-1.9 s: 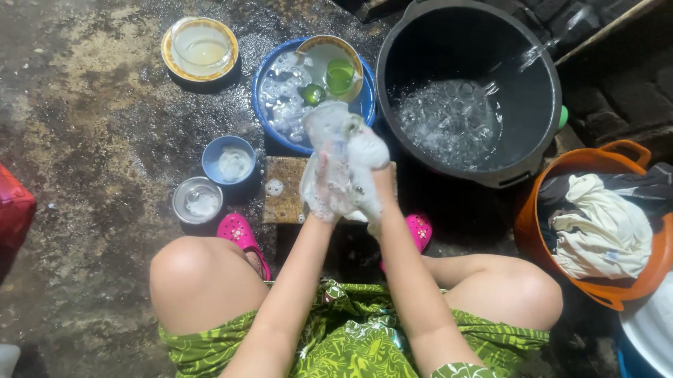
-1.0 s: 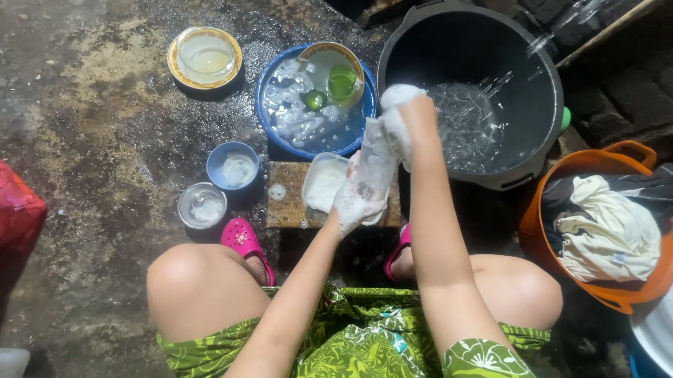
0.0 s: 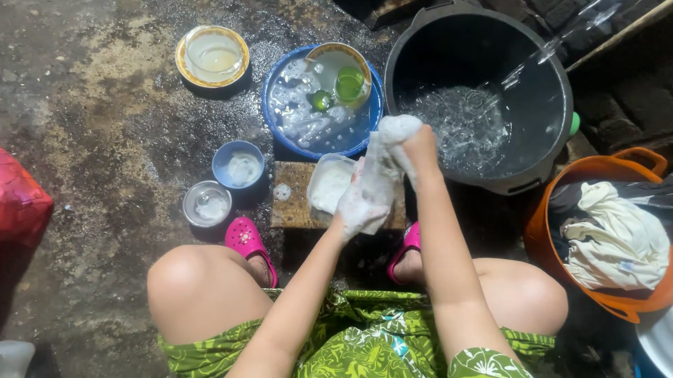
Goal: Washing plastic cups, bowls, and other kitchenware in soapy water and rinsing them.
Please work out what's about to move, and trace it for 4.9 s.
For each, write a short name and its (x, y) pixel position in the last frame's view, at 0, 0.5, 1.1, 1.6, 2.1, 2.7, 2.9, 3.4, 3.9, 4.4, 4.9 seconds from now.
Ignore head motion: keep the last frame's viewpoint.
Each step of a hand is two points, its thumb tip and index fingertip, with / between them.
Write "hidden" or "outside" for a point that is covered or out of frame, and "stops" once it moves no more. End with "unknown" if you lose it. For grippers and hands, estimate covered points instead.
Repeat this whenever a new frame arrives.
soapy green scouring sponge: (392, 155) (406, 140) (399, 139) (383, 156) (412, 140) (415, 140) (383, 154) (405, 146) (381, 159) (391, 153) (413, 148)
left hand: (389, 208)/(371, 158) (365, 196)/(396, 180) (390, 206)/(389, 175) (384, 208)/(376, 176) (359, 189)/(393, 190) (362, 198)/(393, 193) (384, 209)/(359, 161) (370, 198)/(392, 184) (385, 211)/(368, 154) (374, 196)/(367, 163) (353, 198)/(397, 193)
right hand: (390, 126)/(394, 124) (393, 115)/(392, 115) (387, 121)/(387, 121) (387, 123)/(393, 126) (404, 107)/(401, 106) (436, 98)/(417, 106) (390, 125)/(395, 124) (395, 121)/(396, 123) (376, 127)/(381, 126) (393, 118)/(395, 117) (377, 124)/(381, 121)

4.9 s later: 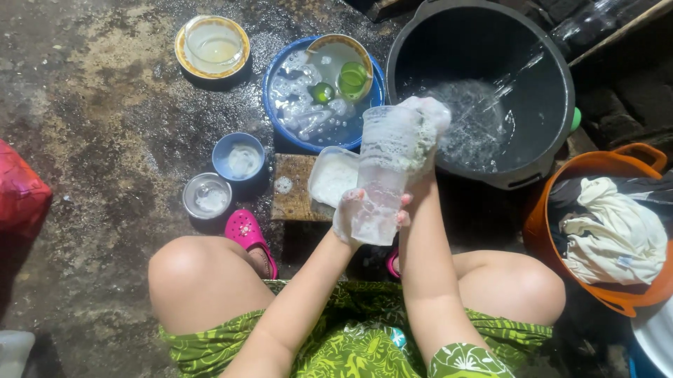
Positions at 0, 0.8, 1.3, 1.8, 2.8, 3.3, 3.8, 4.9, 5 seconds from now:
tall clear plastic cup: (384, 174) (369, 174) (332, 160) (320, 163) (344, 176) (340, 184) (343, 178) stops
soapy green scouring sponge: (419, 141) (397, 146) (355, 167) (345, 162) (315, 160) (322, 162) stops
left hand: (356, 190)/(401, 186) (353, 183)/(383, 168) (290, 154)/(292, 154) (275, 153)/(286, 150) (295, 140)/(307, 133) (306, 152)/(330, 138) (297, 145)/(299, 129) (310, 151)/(324, 124) (312, 147)/(301, 115)
right hand: (382, 116)/(387, 112) (401, 105)/(402, 118) (358, 160)/(361, 148) (351, 175)/(354, 156) (330, 201)/(322, 175) (329, 164)/(321, 147) (317, 158)/(309, 142) (315, 169)/(316, 143) (319, 166)/(316, 146)

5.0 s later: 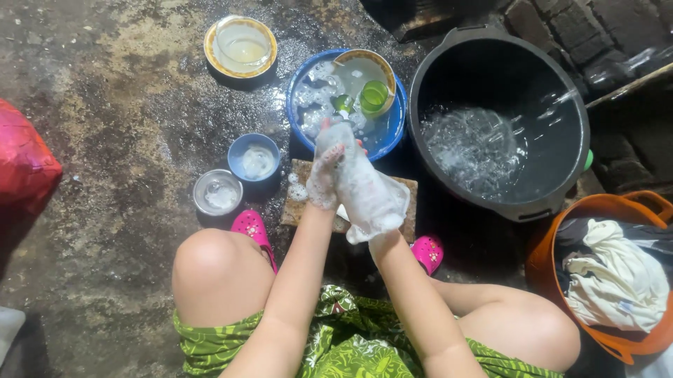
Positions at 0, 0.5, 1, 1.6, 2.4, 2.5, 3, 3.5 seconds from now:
tall clear plastic cup: (360, 181) (367, 181) (369, 178) (355, 176) (354, 168) (355, 168) (318, 154) (242, 165)
soapy green scouring sponge: (348, 160) (356, 160) (361, 167) (365, 189) (376, 155) (380, 151) (374, 191) (371, 206)
left hand: (340, 147)/(330, 115) (349, 146)/(343, 123) (361, 159)/(359, 146) (334, 153)/(330, 143) (396, 172)/(375, 139) (398, 172)/(383, 145) (346, 145)/(311, 119) (272, 140)/(252, 115)
right hand: (342, 167)/(340, 147) (354, 175)/(356, 152) (359, 165)/(347, 155) (356, 183)/(347, 173) (381, 167)/(385, 154) (376, 162)/(382, 145) (368, 177)/(374, 170) (359, 159)/(361, 156)

